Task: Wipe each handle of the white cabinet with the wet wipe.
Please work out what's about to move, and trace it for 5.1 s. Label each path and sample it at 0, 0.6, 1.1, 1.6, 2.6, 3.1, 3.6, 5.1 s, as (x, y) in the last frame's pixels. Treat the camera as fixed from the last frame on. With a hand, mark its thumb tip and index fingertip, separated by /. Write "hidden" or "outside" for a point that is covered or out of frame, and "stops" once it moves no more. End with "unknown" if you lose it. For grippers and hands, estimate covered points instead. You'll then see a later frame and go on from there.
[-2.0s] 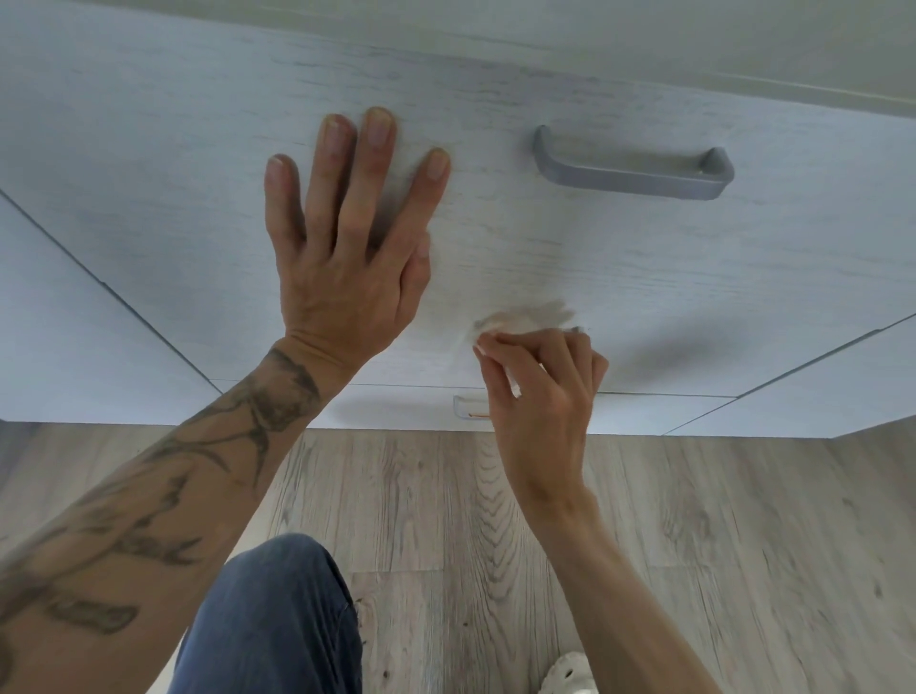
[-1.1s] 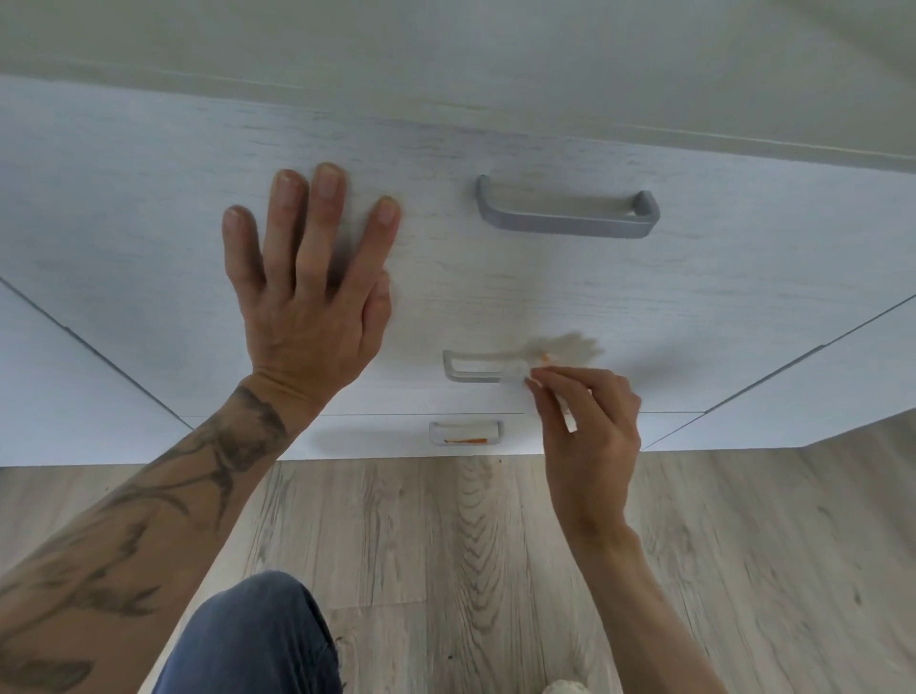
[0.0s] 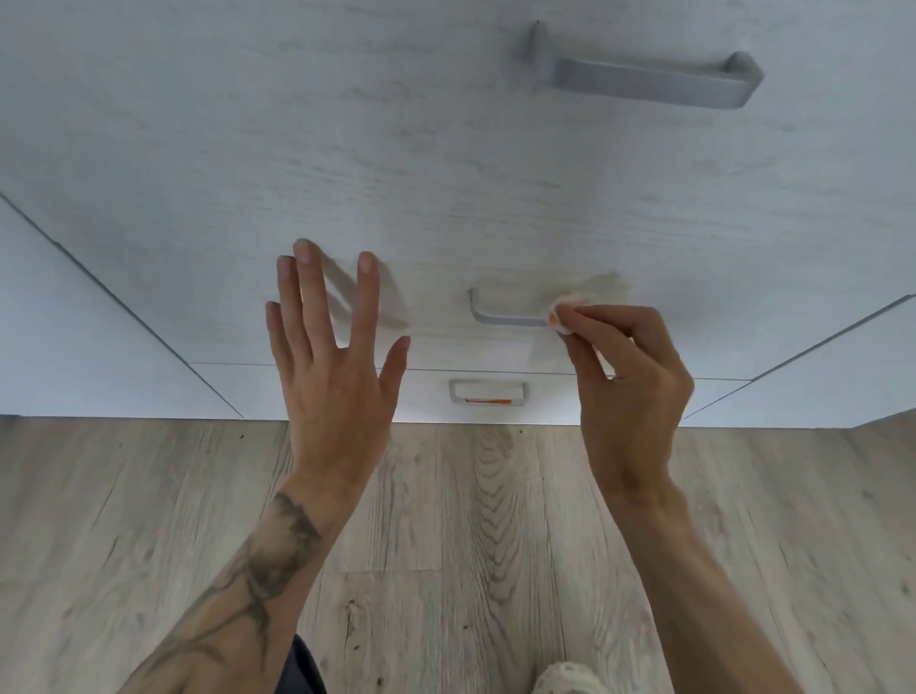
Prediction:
white wet wipe: (567, 313) (551, 416) (507, 397) (476, 401) (480, 400) (450, 402) (455, 403) (520, 412)
left hand: (398, 329)/(350, 254) (387, 357)/(360, 275) (391, 356)/(361, 279) (387, 357)/(360, 277) (380, 362)/(359, 279) (379, 362)/(360, 279) (375, 372)/(361, 282) (383, 372)/(363, 281)
right hand: (567, 334)/(565, 310) (562, 408)/(563, 394) (507, 410)/(498, 393) (486, 412)/(478, 396) (488, 409)/(483, 394) (453, 399)/(451, 389) (452, 404)/(452, 395) (539, 401)/(535, 381)

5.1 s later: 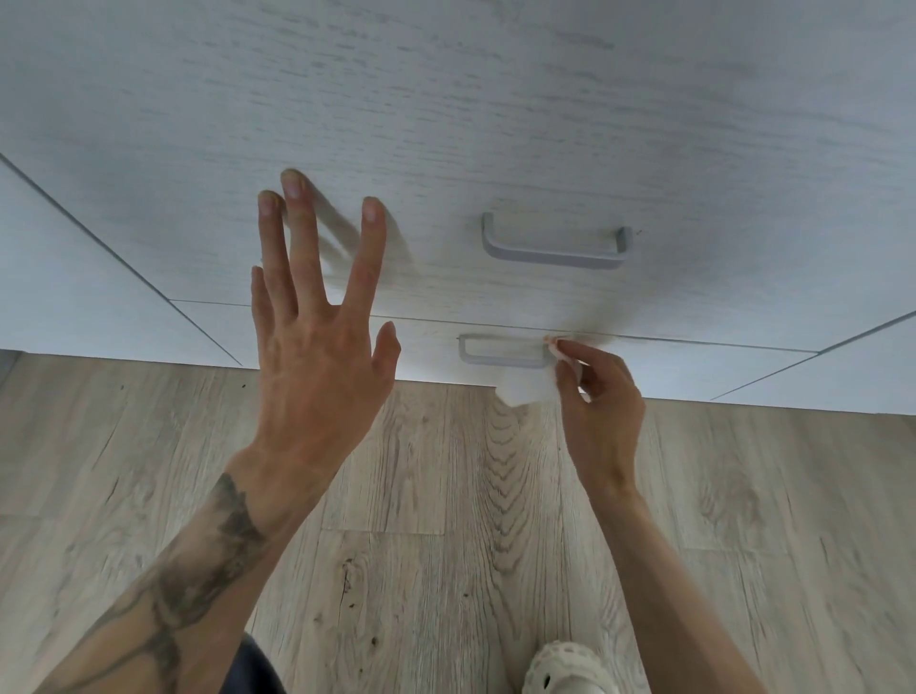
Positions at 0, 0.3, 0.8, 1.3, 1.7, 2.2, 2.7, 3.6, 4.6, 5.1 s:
white wet wipe: (538, 375) (535, 374) (525, 377) (524, 375) (494, 393) (455, 368) (462, 359) (531, 374) hidden hidden
right hand: (561, 364)/(558, 341) (546, 377)/(546, 346) (538, 374)/(540, 353) (543, 376)/(541, 358) (511, 386)/(510, 365) (463, 363)/(467, 350) (462, 365)/(464, 356) (548, 375)/(547, 362) unknown

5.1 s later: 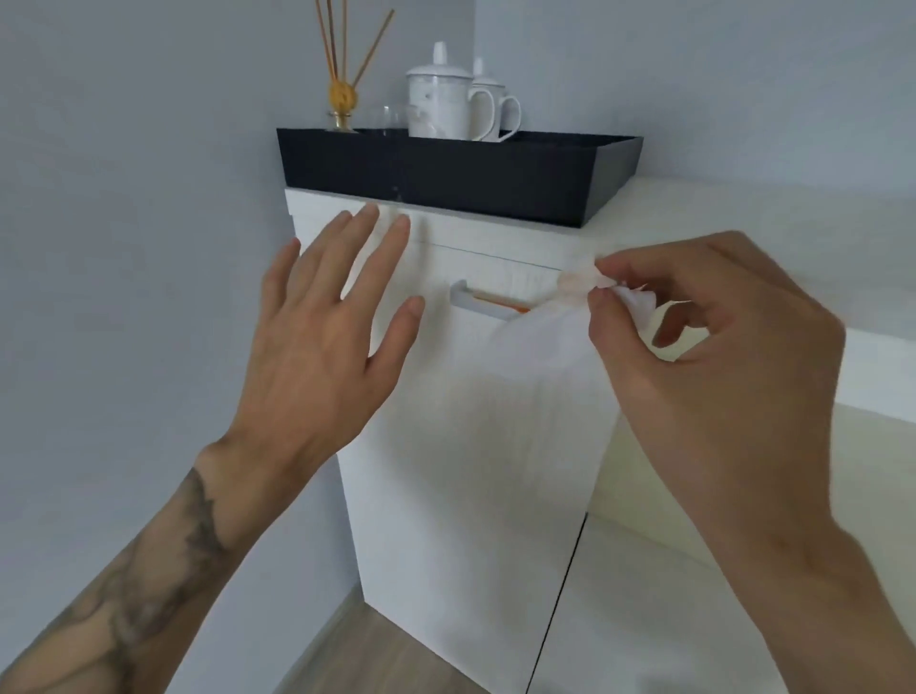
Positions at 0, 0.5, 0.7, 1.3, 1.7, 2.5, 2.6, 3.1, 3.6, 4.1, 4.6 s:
white wet wipe: (565, 318) (534, 303) (532, 310) (503, 313) (503, 313) (496, 323) (487, 321) (465, 316) (446, 311) stops
left hand: (405, 292)/(387, 218) (391, 239)/(390, 195) (393, 243)/(392, 193) (405, 246)/(401, 190) stops
right hand: (606, 303)/(603, 283) (547, 307)/(534, 291) (529, 323)/(531, 297) (505, 308)/(492, 299) (508, 311)/(501, 303) (503, 311)/(495, 290) (493, 303)/(480, 289) (461, 297)/(468, 294) (445, 282)/(453, 289) (444, 273)/(451, 288) (446, 285)/(457, 287)

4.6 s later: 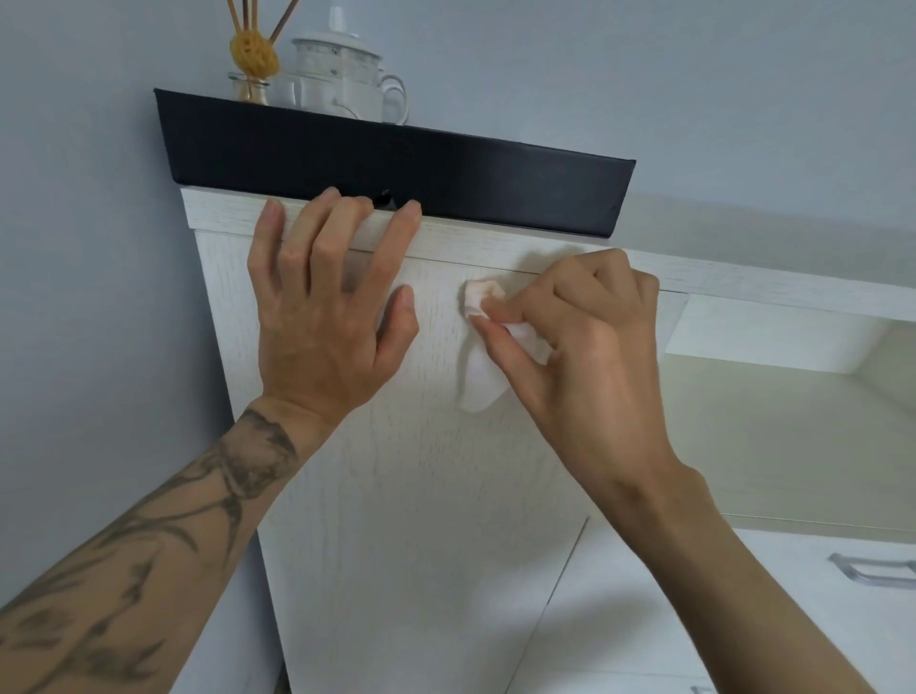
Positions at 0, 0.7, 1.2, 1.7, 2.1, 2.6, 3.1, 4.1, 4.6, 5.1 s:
white wet wipe: (487, 336) (504, 342) (551, 350) (603, 331) (604, 332) (608, 330) (614, 340) (497, 331) (477, 302) (604, 335)
right hand: (489, 312)/(498, 312) (526, 326)/(525, 315) (579, 334)/(573, 320) (636, 335)/(619, 313) (620, 342)/(617, 314) (631, 341)/(622, 313) (641, 352)/(625, 336) (507, 322)/(501, 301) (486, 305)/(482, 306) (612, 334)/(611, 319)

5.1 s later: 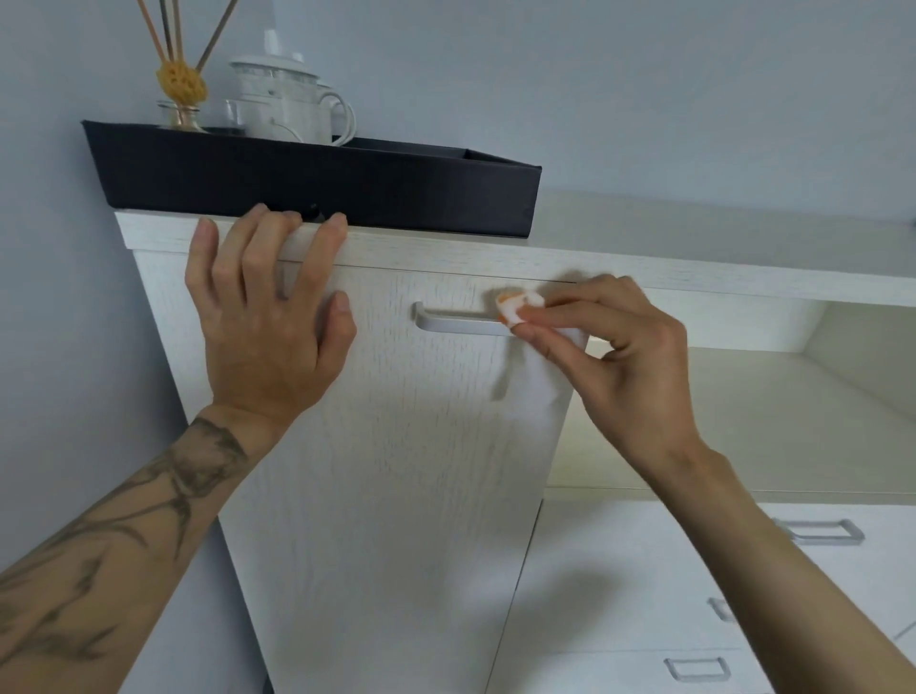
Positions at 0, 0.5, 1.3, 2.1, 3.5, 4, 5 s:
white wet wipe: (524, 326) (529, 352) (420, 372) hidden hidden hidden hidden
left hand: (323, 279)/(310, 211) (331, 287)/(315, 212) (270, 422)/(245, 336) unknown
right hand: (531, 325)/(529, 312) (541, 334)/(545, 325) (415, 376)/(404, 361) unknown

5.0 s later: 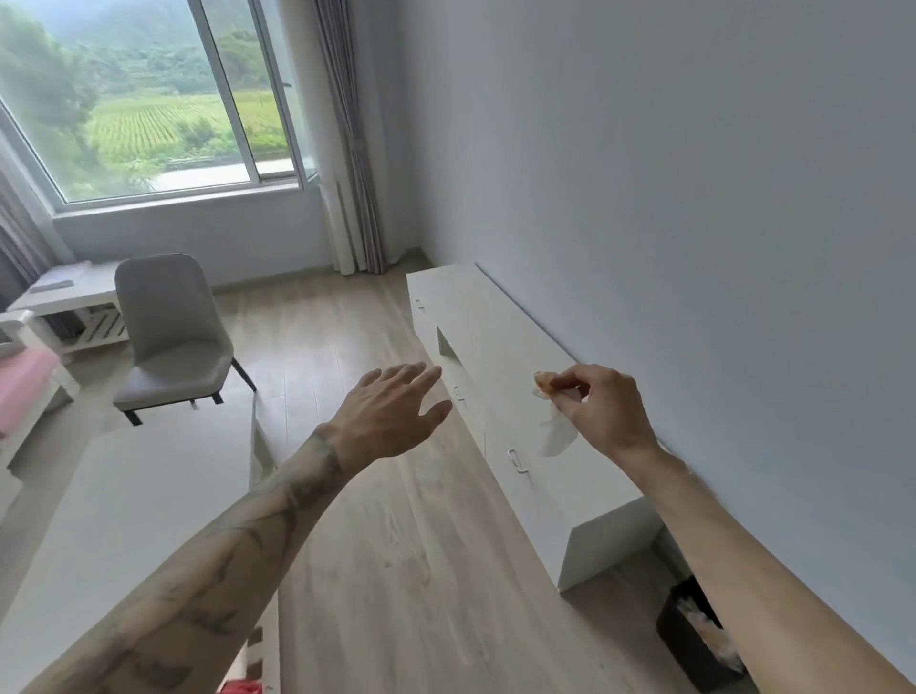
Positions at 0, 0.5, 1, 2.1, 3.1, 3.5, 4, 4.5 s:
white wet wipe: (554, 411) (492, 332) (507, 345) (515, 465) (513, 458) (512, 459) (515, 463) (509, 454)
left hand: (448, 397)/(438, 359) (442, 307)/(447, 289) (474, 321)/(485, 312) (508, 421)/(518, 413) stops
right hand: (540, 389)/(545, 391) (489, 317)/(491, 320) (510, 337)/(509, 341) (519, 470)/(521, 459) (514, 462)/(516, 456) (515, 461)/(518, 459) (517, 466)/(519, 461) (512, 457)/(515, 455)

